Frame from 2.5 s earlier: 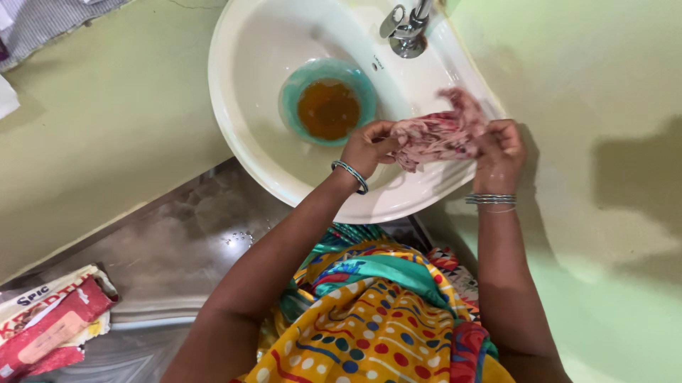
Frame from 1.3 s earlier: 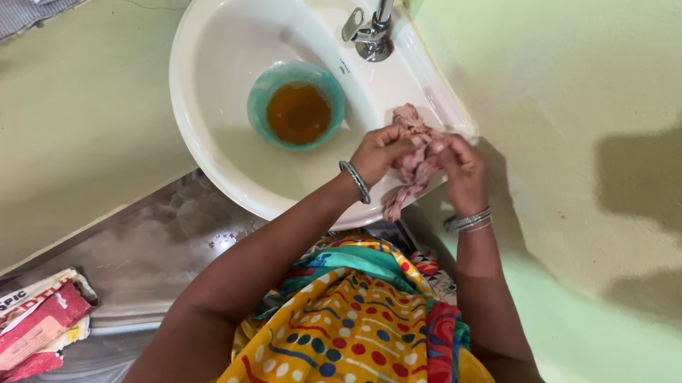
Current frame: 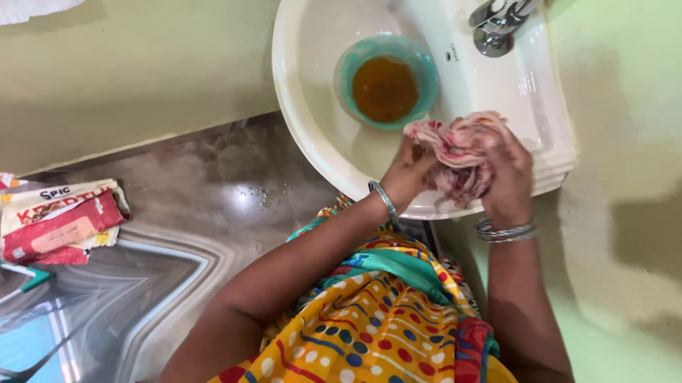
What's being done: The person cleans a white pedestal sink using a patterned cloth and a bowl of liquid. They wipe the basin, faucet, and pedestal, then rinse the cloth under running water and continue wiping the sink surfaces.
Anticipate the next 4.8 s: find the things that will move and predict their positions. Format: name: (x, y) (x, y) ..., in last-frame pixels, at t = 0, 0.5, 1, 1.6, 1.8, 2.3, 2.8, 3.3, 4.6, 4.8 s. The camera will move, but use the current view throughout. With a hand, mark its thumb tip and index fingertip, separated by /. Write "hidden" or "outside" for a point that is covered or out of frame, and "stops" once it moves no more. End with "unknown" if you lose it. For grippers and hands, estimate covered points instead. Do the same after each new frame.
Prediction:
pink floral cloth: (458, 154) (489, 164) (484, 169) (476, 167) (476, 163) (449, 162) (401, 167) (393, 176) (281, 311) (285, 317)
teal plastic bowl: (386, 82) (386, 82) (381, 83) (378, 80) (366, 79) (267, 106) (200, 145) (210, 162) (173, 294) (188, 292)
left hand: (435, 156)/(428, 131) (382, 123)/(365, 118) (356, 111)/(348, 111) (351, 110)/(350, 96) (338, 109)/(338, 99) (256, 129)/(262, 121) (204, 173)/(209, 165) (214, 193)/(215, 185) (217, 279)/(223, 264) (226, 286)/(233, 272)
right hand: (487, 141)/(477, 120) (501, 158)/(535, 125) (484, 166)/(498, 152) (477, 161)/(489, 144) (480, 161)/(489, 142) (449, 160)/(456, 147) (401, 173)/(412, 165) (387, 185)/(398, 166) (275, 291)/(285, 296) (278, 305)/(283, 307)

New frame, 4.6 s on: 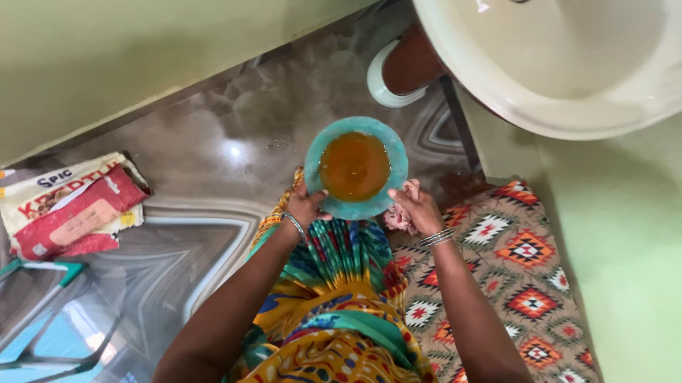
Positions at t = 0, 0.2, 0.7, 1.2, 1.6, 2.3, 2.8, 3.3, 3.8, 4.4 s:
pink floral cloth: (401, 211) (400, 219) (381, 234) (388, 186) (385, 155) (357, 152) (325, 121) (383, 142) (319, 170) (378, 157)
teal plastic bowl: (356, 168) (352, 171) (344, 164) (362, 138) (370, 130) stops
left hand: (324, 192)/(324, 178) (330, 200)/(331, 187) (330, 213)/(332, 200) (342, 175)/(344, 166) (352, 134)/(353, 126) (345, 222)/(347, 216) (341, 222)/(345, 206) (326, 184)/(326, 166) (315, 156)/(307, 142) (314, 156)/(310, 121)
right hand: (392, 191)/(399, 197) (390, 208)/(394, 211) (373, 224)/(378, 226) (382, 183)/(386, 181) (388, 143)/(391, 141) (352, 163)/(357, 149) (316, 136)/(311, 126) (378, 153)/(373, 142) (316, 186)/(312, 180) (368, 166)/(366, 158)

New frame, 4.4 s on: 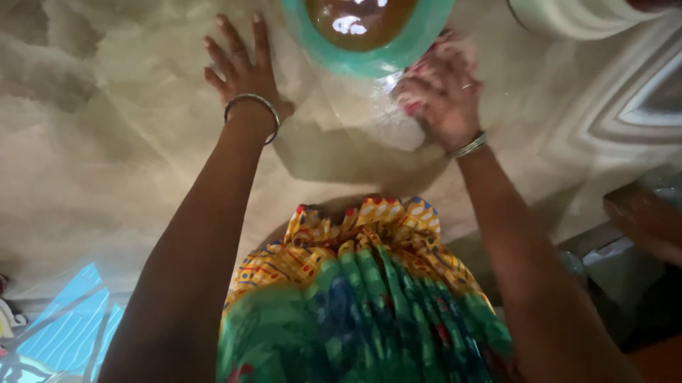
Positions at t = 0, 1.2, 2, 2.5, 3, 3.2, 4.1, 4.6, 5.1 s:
pink floral cloth: (435, 72) (381, 233) hidden hidden hidden hidden hidden hidden hidden
left hand: (288, 105)/(252, 16) (311, 163)/(288, 89) outside unknown
right hand: (414, 101)/(406, 82) (389, 234)/(384, 218) unknown

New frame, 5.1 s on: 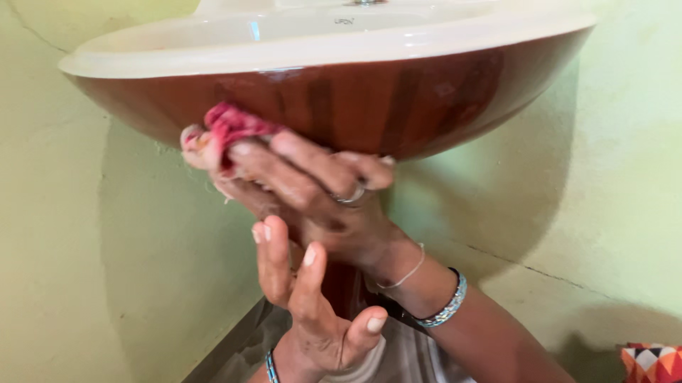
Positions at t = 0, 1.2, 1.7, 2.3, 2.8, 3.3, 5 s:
pink floral cloth: (226, 140) (513, 84) (545, 73) (495, 87) (480, 149) (486, 213) (207, 240)
left hand: (378, 318)/(316, 252) (413, 310)/(403, 243) (427, 328)/(384, 274) (420, 322)/(398, 271) (410, 304)/(392, 254) (413, 319)/(387, 261) (109, 308)/(139, 234)
right hand: (257, 186)/(241, 153) (533, 70)/(551, 51) (516, 87)/(542, 58) (542, 55)/(550, 39) (508, 67)/(504, 70) (459, 182)/(470, 133) (104, 152)/(51, 118)

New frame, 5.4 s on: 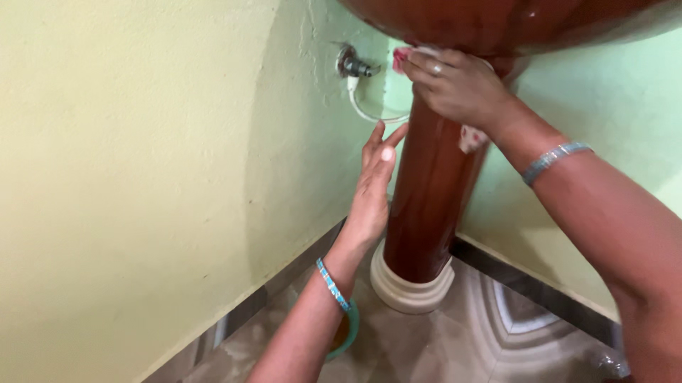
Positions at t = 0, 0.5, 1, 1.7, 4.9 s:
pink floral cloth: (432, 69) (556, 120) (574, 113) (594, 106) (588, 42)
left hand: (388, 153)/(402, 129) (383, 157)/(407, 145) (347, 141)/(372, 119) (363, 161)/(385, 149) outside
right hand: (428, 85)/(407, 62) outside unknown

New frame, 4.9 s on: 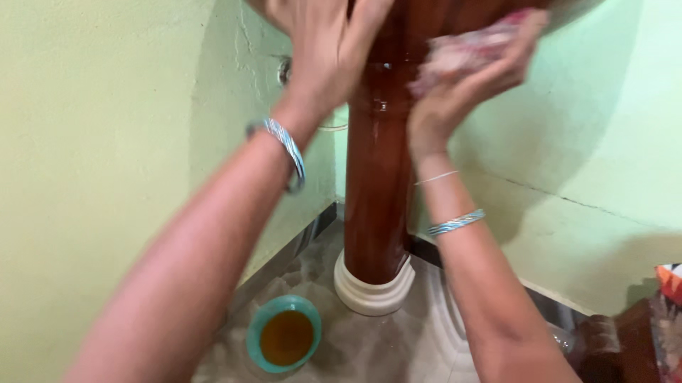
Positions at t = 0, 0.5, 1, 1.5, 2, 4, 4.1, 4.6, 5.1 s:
pink floral cloth: (474, 53) (459, 83) (473, 50) (362, 97) (374, 216) (402, 56) (463, 51) (602, 36) (503, 32)
left hand: (372, 8)/outside (374, 183)/(358, 156) (328, 182)/(319, 156) (311, 187)/(306, 166) (329, 204)/(340, 202) unknown
right hand: (465, 54)/(513, 34) (450, 78)/(476, 63) (327, 24)/(333, 6) (353, 126)/(353, 119) (376, 185)/(360, 177) (390, 62)/(410, 26) (447, 54)/(504, 18) (593, 1)/outside (475, 79)/(501, 35)

